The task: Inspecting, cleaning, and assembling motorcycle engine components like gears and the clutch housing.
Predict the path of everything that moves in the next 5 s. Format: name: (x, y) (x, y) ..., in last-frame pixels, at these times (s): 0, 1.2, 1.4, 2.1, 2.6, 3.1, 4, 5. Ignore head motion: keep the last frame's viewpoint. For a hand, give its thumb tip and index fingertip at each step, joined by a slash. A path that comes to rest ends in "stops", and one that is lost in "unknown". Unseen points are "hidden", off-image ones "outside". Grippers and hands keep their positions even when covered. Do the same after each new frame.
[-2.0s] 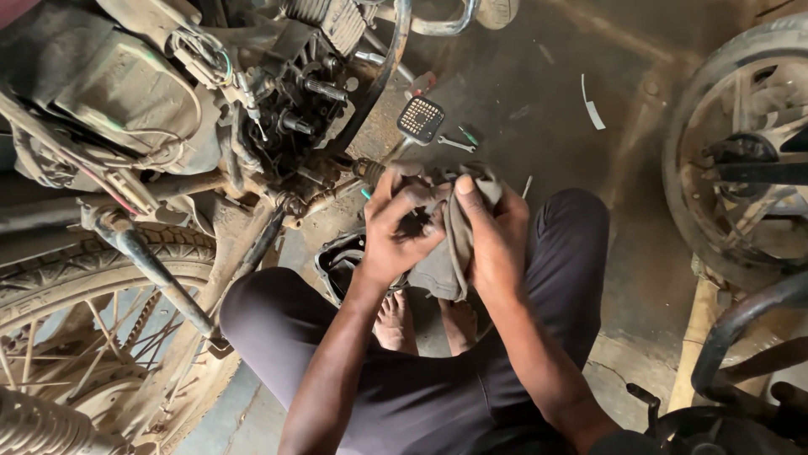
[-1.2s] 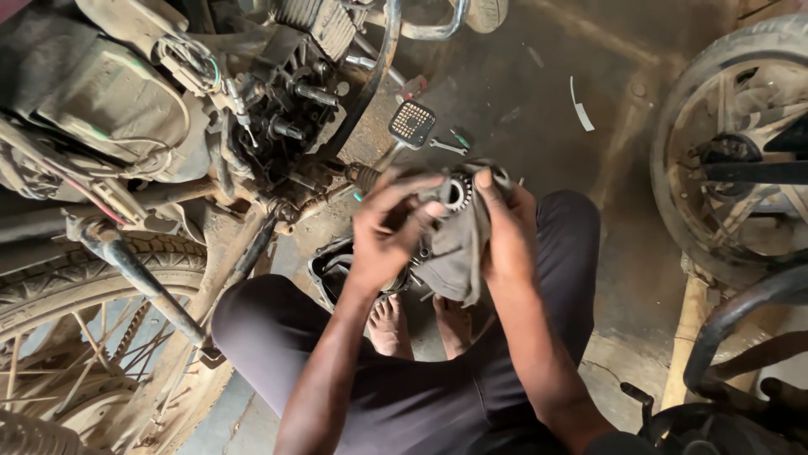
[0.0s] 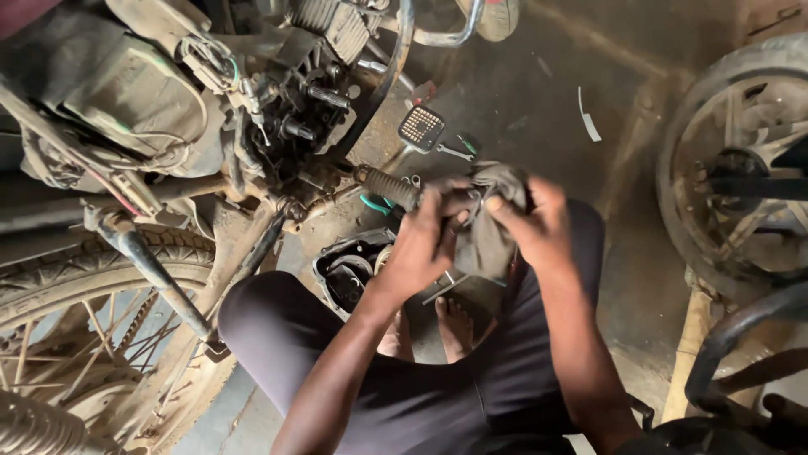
grey cleaning rag: (487, 221) (467, 219) (462, 221) (454, 221) (455, 212) (448, 210) (445, 224) (413, 213)
small steel gear: (477, 196) (469, 181) (465, 184) (452, 193) (440, 187) (445, 188) (456, 189) (438, 205)
left hand: (447, 225)/(460, 180) (457, 211)/(459, 175) (453, 211)/(452, 176) (444, 214)/(440, 182) (425, 202)/(428, 172) (442, 206)/(442, 177) (444, 219)/(439, 174) (411, 204)/(435, 178)
right hand: (487, 200)/(487, 174) (472, 195)/(484, 186) (475, 190)/(482, 188) (477, 181)/(471, 178) (464, 211)/(475, 194) (470, 217)/(465, 203) (456, 211)/(459, 165) (437, 221)/(444, 184)

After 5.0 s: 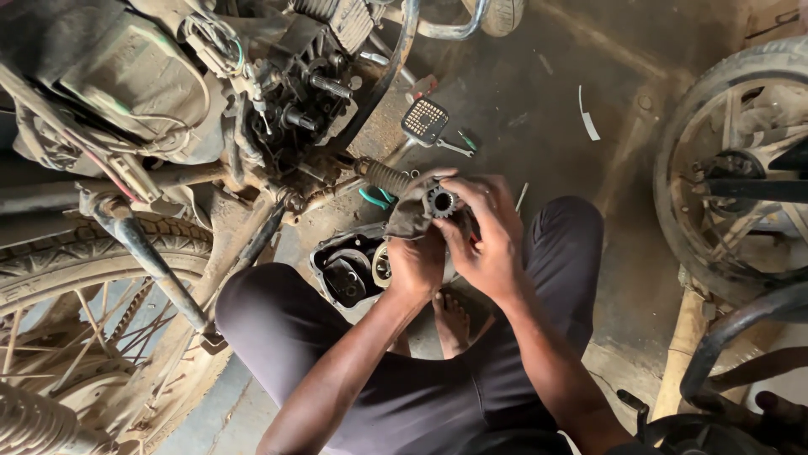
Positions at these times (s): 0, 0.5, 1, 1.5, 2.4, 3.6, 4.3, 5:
grey cleaning rag: (415, 209) (426, 213) (441, 211) (436, 220) (433, 208) (434, 215) (425, 206) (397, 205)
small steel gear: (441, 201) (453, 201) (452, 199) (435, 205) (449, 180) (448, 178) (442, 191) (382, 87)
left hand: (413, 199)/(438, 173) (410, 212)/(439, 173) (434, 222)/(456, 168) (412, 210)/(442, 179) (440, 194)/(440, 167) (440, 197)/(438, 167) (422, 190)/(426, 179) (370, 177)/(367, 169)
right hand: (440, 218)/(448, 180) (454, 221)/(463, 178) (454, 218)/(462, 180) (453, 227)/(442, 183) (462, 204)/(456, 165) (464, 194)/(458, 166) (452, 202)/(454, 171) (381, 101)/(391, 72)

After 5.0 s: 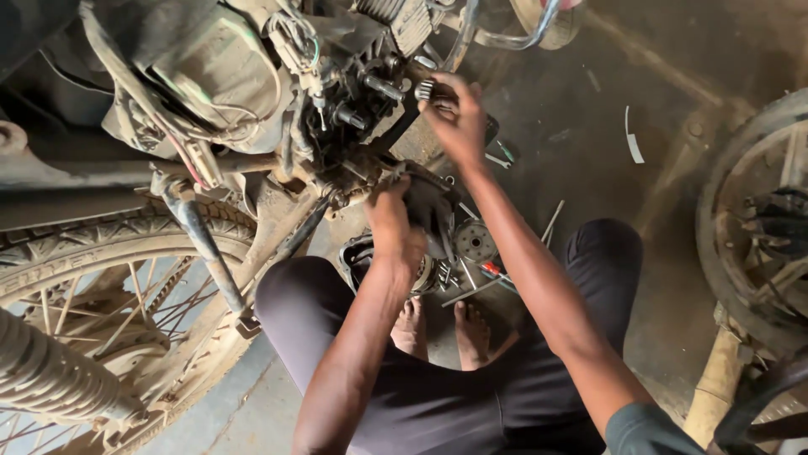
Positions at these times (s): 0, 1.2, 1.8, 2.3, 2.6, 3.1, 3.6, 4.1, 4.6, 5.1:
grey cleaning rag: (429, 209) (360, 194) (350, 192) (364, 203) (455, 205) (537, 237) (512, 280) (512, 280) (512, 280) (508, 269)
small steel gear: (424, 90) (377, 81) stops
round metal clutch housing: (473, 240) (473, 240) (473, 240) (473, 240) (473, 240) (473, 240) (478, 242) (493, 232) (519, 229) (505, 213)
left hand: (404, 178)/(402, 170) (397, 169)/(406, 164) (395, 168)/(407, 160) (395, 162)/(397, 153) (464, 188)/(466, 156) (459, 175)/(463, 168) (434, 163)/(441, 159) (440, 167)/(450, 165) (515, 208)/(497, 186) (470, 185)/(497, 180)
right hand: (422, 104)/(434, 76) (373, 96)/(380, 70) (373, 93)/(382, 75) (403, 96)/(405, 78) (477, 204)/(483, 172) (550, 204)/(539, 213) (463, 259)/(469, 237) (490, 229)/(487, 226) (541, 229)/(536, 224) (500, 246)/(527, 235)

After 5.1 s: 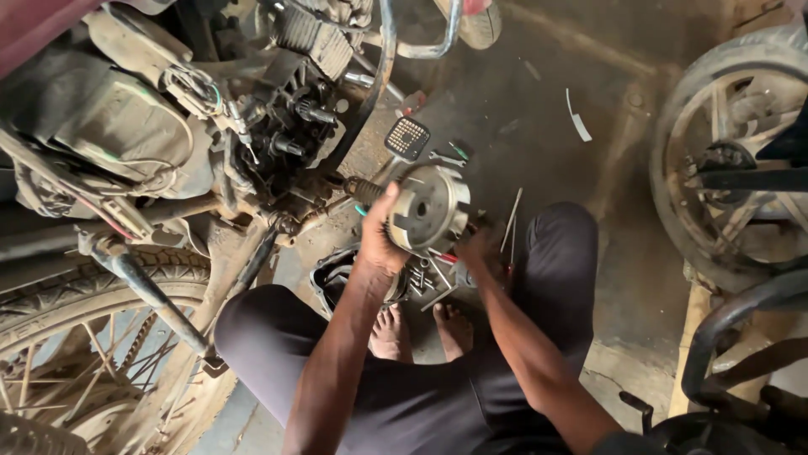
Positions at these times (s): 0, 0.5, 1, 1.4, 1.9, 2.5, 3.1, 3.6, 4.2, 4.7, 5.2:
grey cleaning rag: (477, 259) (475, 225) (433, 209) (437, 211) (436, 221) (464, 205) (393, 210) (389, 242) (360, 210) (329, 215) (349, 189)
round metal clutch housing: (425, 209) (391, 200) (405, 212) (408, 214) (409, 225) (323, 192) (348, 203) (340, 205) (327, 207) (319, 198) (314, 195)
left hand: (390, 188)/(420, 178) (370, 181)/(383, 178) (390, 176)/(418, 181) (398, 184)/(417, 191) (403, 195)/(415, 185) (289, 177)/(317, 163) (341, 183)/(326, 171) (333, 192)/(347, 159) (301, 191)/(327, 155) (265, 179)/(306, 162) (277, 183)/(298, 143)
right hand: (462, 239)/(486, 223) (480, 215)/(482, 210) (428, 232)/(418, 226) (430, 218)/(425, 206) (414, 254)/(419, 253) (502, 192)/(495, 180) (373, 231)/(363, 200) (372, 244)/(366, 237) (346, 247)/(339, 223) (345, 296)/(324, 245) (364, 224)/(351, 200)

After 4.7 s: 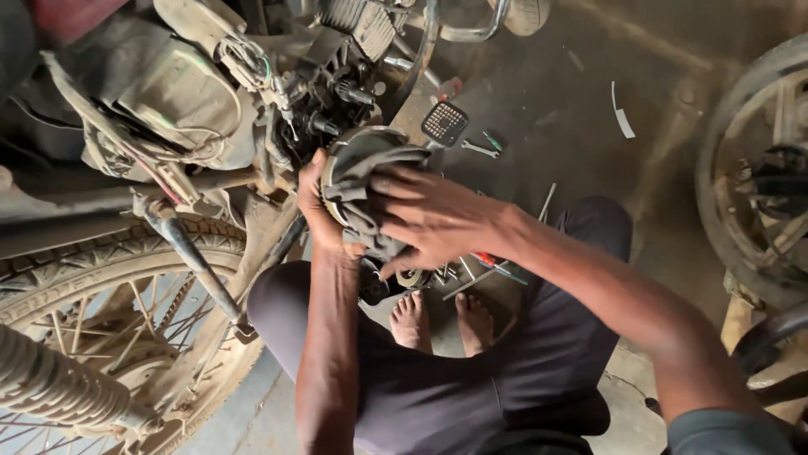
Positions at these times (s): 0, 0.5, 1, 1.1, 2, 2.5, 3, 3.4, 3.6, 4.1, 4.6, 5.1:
grey cleaning rag: (369, 196) (384, 174) (486, 131) (432, 153) (468, 177) (411, 205) (413, 197) (391, 206) (412, 217) (411, 215) (416, 220) (399, 192)
round metal clutch housing: (367, 177) (364, 173) (372, 189) (376, 188) (370, 173) (380, 182) (370, 182) (376, 183) (384, 184) (388, 184) (392, 186) (381, 185)
left hand: (315, 155)/(355, 141) (328, 159)/(347, 122) (334, 198)/(362, 122) (335, 197)/(367, 135) (327, 151)/(361, 133) (336, 148)/(375, 124) (322, 146)/(361, 137) (336, 145)/(372, 149) (344, 147)/(379, 147) (349, 146)/(384, 148) (351, 143)/(391, 151) (341, 145)/(379, 147)
right hand: (385, 275)/(368, 223) (402, 207)/(392, 183) (484, 157)/(481, 138) (437, 200)/(434, 189) (486, 208)/(476, 188) (416, 222)/(398, 175) (406, 209)/(401, 173) (385, 250)/(375, 202) (406, 248)/(394, 216) (409, 244)/(391, 207) (427, 243)/(411, 202) (405, 214)/(385, 177)

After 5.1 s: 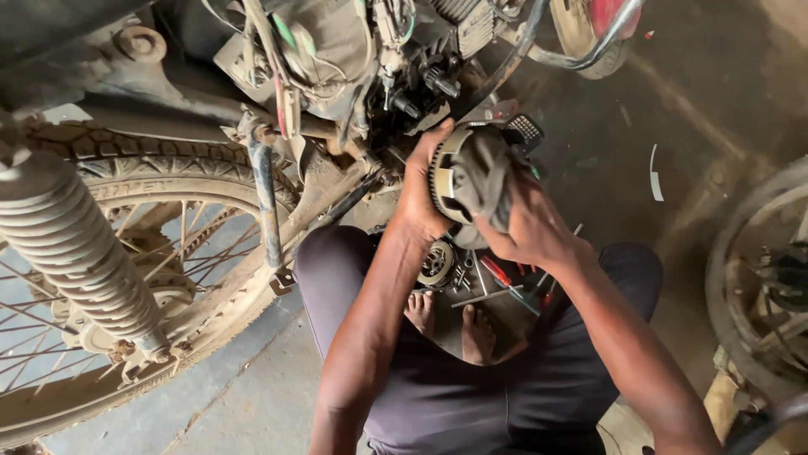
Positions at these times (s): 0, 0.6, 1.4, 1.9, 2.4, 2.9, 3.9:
grey cleaning rag: (484, 183) (476, 237) (482, 227) (494, 230) (595, 223) (502, 229) (496, 250)
round metal clutch housing: (470, 172) (467, 180) (467, 169) (473, 176) (446, 151) (447, 153) (450, 164)
left hand: (447, 122)/(479, 135) (448, 130)/(467, 142) (434, 122)/(461, 134) (450, 127)/(474, 141) (399, 108)/(453, 96) (395, 115)/(432, 109) (396, 115)/(448, 111)
right hand: (481, 206)/(476, 165) (487, 266)/(478, 223) (473, 241)/(471, 212) (491, 255)/(480, 229) (518, 257)/(524, 219) (470, 229)/(481, 217) (485, 261)/(491, 227)

